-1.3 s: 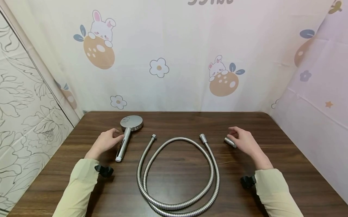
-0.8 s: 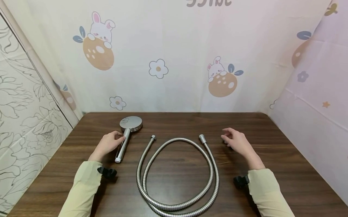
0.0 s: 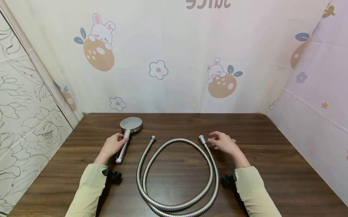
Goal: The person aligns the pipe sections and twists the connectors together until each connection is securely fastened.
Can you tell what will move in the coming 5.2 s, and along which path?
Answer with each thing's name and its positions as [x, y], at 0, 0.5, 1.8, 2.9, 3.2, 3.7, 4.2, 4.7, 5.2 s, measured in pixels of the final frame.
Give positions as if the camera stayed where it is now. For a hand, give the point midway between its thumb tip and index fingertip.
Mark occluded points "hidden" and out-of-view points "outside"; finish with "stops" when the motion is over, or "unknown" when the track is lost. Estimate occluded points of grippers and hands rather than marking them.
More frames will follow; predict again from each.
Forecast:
chrome handheld shower head: [127, 133] [128, 132] [129, 130] [129, 128] [127, 126] [132, 122] [133, 120] [135, 118] [138, 116]
left hand: [129, 138] [130, 138] [134, 135] [135, 133] [133, 131] [136, 128] [137, 126] [143, 124] [147, 121]
right hand: [215, 138] [211, 141] [210, 140] [206, 136] [205, 137] [202, 137] [197, 135] [193, 134] [188, 134]

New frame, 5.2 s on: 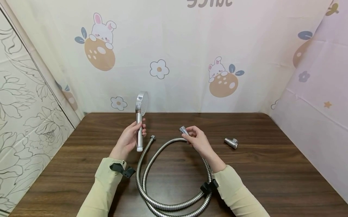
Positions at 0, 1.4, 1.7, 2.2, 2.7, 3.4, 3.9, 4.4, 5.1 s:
chrome handheld shower head: [139, 115] [147, 111] [147, 110] [147, 109] [145, 106] [138, 104] [137, 103] [135, 101] [135, 100]
left hand: [147, 121] [155, 115] [156, 114] [156, 112] [156, 109] [150, 106] [149, 104] stops
right hand: [189, 133] [181, 130] [180, 130] [177, 129] [173, 128] stops

